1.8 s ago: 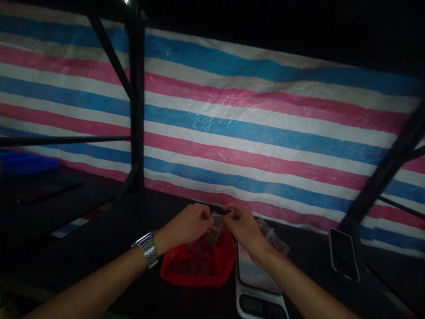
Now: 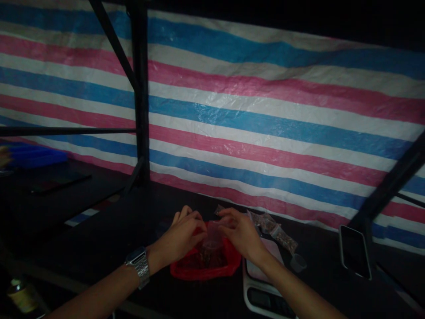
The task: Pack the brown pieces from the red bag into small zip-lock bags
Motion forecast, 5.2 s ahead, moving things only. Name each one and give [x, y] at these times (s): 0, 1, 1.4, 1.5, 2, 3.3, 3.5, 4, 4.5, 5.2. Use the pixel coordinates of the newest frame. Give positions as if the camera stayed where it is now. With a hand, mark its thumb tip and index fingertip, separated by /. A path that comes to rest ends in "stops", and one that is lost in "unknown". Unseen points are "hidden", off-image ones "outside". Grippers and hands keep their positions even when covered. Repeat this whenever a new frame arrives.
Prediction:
small clear zip-lock bag: [212, 237] [214, 238] [213, 235] [213, 235] [209, 237] [321, 292] stops
small clear zip-lock bag: [284, 238] [284, 238] [284, 238] [284, 238] [284, 238] [283, 240] [282, 238] [287, 240] [250, 219] [241, 214]
left hand: [204, 233]/[205, 239] [204, 233]/[205, 236] [200, 230]/[204, 231] [203, 230]/[207, 229] [215, 214]/[220, 218] [221, 228]/[229, 231] [218, 227]/[224, 231] [225, 225]/[231, 228] [250, 215]/[250, 221] [249, 219]/[250, 223]
right hand: [218, 229]/[215, 217] [223, 231]/[221, 226] [224, 225]/[222, 229] [225, 225]/[222, 229] [221, 228]/[217, 223] [271, 224]/[272, 218] [272, 226]/[274, 221] [271, 217]/[272, 211] [245, 206]/[249, 196] [237, 214]/[242, 202]

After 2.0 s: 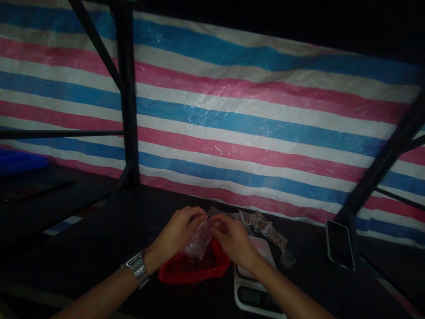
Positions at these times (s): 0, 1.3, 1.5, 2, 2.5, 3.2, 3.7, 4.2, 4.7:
small clear zip-lock bag: [199, 239] [308, 285] stops
small clear zip-lock bag: [275, 236] [273, 238] [271, 236] [274, 237] [241, 220] [233, 219] [226, 216] [216, 224] [209, 219]
left hand: [204, 215]/[209, 219] [210, 230]/[218, 231] [206, 228]/[213, 232] [213, 226]/[219, 229] [237, 214]/[239, 220] [237, 219]/[239, 223] [229, 221]/[230, 227] [218, 228]/[219, 235] [207, 220]/[207, 228]
right hand: [211, 230]/[206, 225] [262, 222]/[263, 217] [263, 225]/[265, 219] [261, 216]/[262, 210] [234, 206]/[238, 196] [225, 214]/[231, 202] [227, 222]/[228, 210] [221, 233]/[215, 217] [220, 218]/[220, 216]

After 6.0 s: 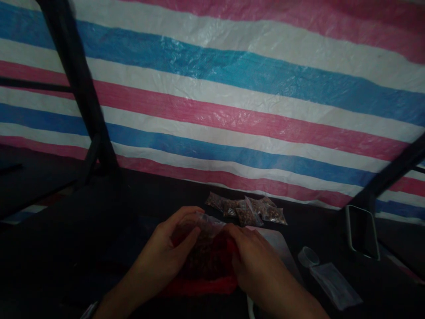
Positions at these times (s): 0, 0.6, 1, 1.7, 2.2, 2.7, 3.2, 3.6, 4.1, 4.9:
small clear zip-lock bag: [203, 226] [213, 231] [216, 231] [214, 232] [209, 230] [208, 232] [302, 194] [318, 234] [336, 279] [336, 279]
small clear zip-lock bag: [273, 214] [273, 214] [273, 214] [273, 214] [273, 214] [273, 214] [273, 214] [273, 214] [273, 214] [239, 235]
left hand: [202, 224]/[205, 214] [212, 223]/[209, 219] [211, 224]/[210, 222] [217, 225]/[207, 211] [214, 219]/[205, 212] [206, 216]/[195, 209] [203, 209]/[193, 200] [198, 213]/[195, 205] [204, 219]/[200, 214] [235, 230]/[231, 243]
right hand: [238, 256]/[215, 238] [227, 246]/[218, 243] [220, 240]/[215, 244] [223, 239]/[211, 242] [220, 240]/[209, 241] [220, 243]/[212, 235] [300, 207]/[298, 206] unknown

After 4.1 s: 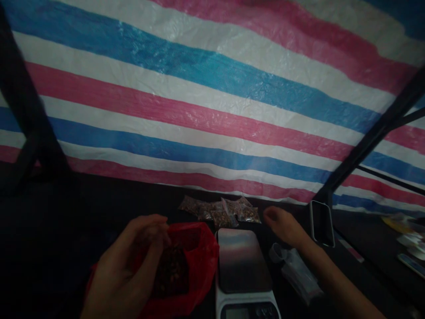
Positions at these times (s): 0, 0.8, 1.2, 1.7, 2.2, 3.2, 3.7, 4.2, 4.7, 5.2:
small clear zip-lock bag: [248, 214] [208, 241] [196, 246] [190, 239] [173, 230] [159, 238] [160, 240] [236, 203] [298, 265] [292, 262]
left hand: [165, 230]/[162, 223] [199, 238]/[197, 252] [199, 237]/[196, 249] [192, 237]/[182, 252] [158, 236]/[162, 234] [164, 232]/[179, 226] [167, 231]/[182, 226] [147, 218]/[157, 214] [147, 221]/[154, 219] [162, 222]/[170, 226]
right hand: [265, 217]/[263, 218] [212, 240]/[209, 236] [202, 238]/[201, 236] [200, 238]/[199, 248] [182, 225]/[183, 225] [179, 245]/[169, 234] [179, 251]/[166, 235] [253, 211]/[257, 196] [308, 258]/[299, 246] [225, 203]/[227, 211]

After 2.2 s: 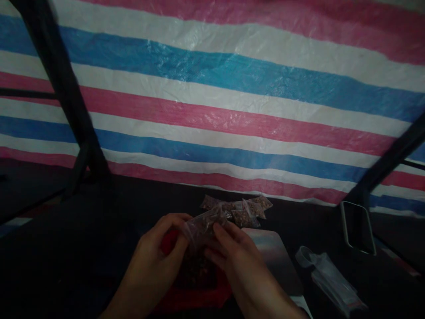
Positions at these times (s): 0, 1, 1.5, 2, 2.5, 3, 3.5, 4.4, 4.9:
small clear zip-lock bag: [206, 225] [198, 231] [201, 233] [266, 200] [334, 269] [336, 263] stops
small clear zip-lock bag: [246, 214] [246, 214] [246, 214] [246, 214] [246, 214] [247, 214] [220, 214] [186, 222] [201, 230]
left hand: [189, 230]/[192, 230] [195, 227]/[207, 222] [198, 227]/[209, 222] [180, 213]/[186, 211] [179, 217]/[184, 215] [193, 218]/[199, 222] [222, 229]/[222, 231] [194, 213]/[192, 208] [208, 233]/[205, 209]
right hand: [212, 221]/[210, 221] [208, 240]/[198, 229] [208, 246]/[195, 230] [279, 210]/[281, 195] [344, 263]/[331, 250] [246, 201]/[248, 210] [219, 237]/[211, 237] [212, 253]/[204, 251] [240, 246]/[223, 245]

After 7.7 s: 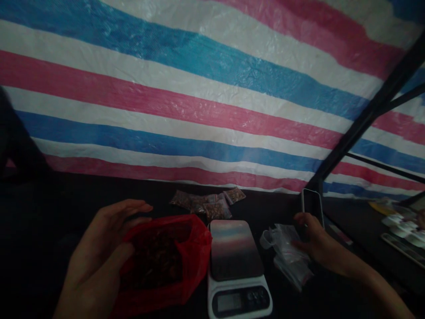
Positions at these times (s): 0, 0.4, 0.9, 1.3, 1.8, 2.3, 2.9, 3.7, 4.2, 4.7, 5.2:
small clear zip-lock bag: [288, 241] [283, 250] [282, 250] [281, 250] [280, 250] [280, 250] [280, 250] [280, 250] [280, 250] hidden hidden
small clear zip-lock bag: [234, 195] [234, 195] [228, 196] [201, 203] [170, 230] [147, 225] [153, 221] [167, 235] [284, 211] [279, 249] [287, 237]
left hand: [142, 232]/[137, 208] [141, 232]/[138, 208] [145, 241]/[160, 220] [173, 230]/[184, 229] [177, 229]/[177, 246] unknown
right hand: [294, 239]/[293, 225] [282, 239]/[274, 233] [222, 198]/[225, 192] [215, 200]/[213, 205] [188, 228]/[182, 236] [172, 235]/[162, 241] [204, 239]/[189, 232] [196, 240]/[172, 218] [289, 201]/[282, 198] [284, 236]/[280, 242] [221, 205]/[224, 204]

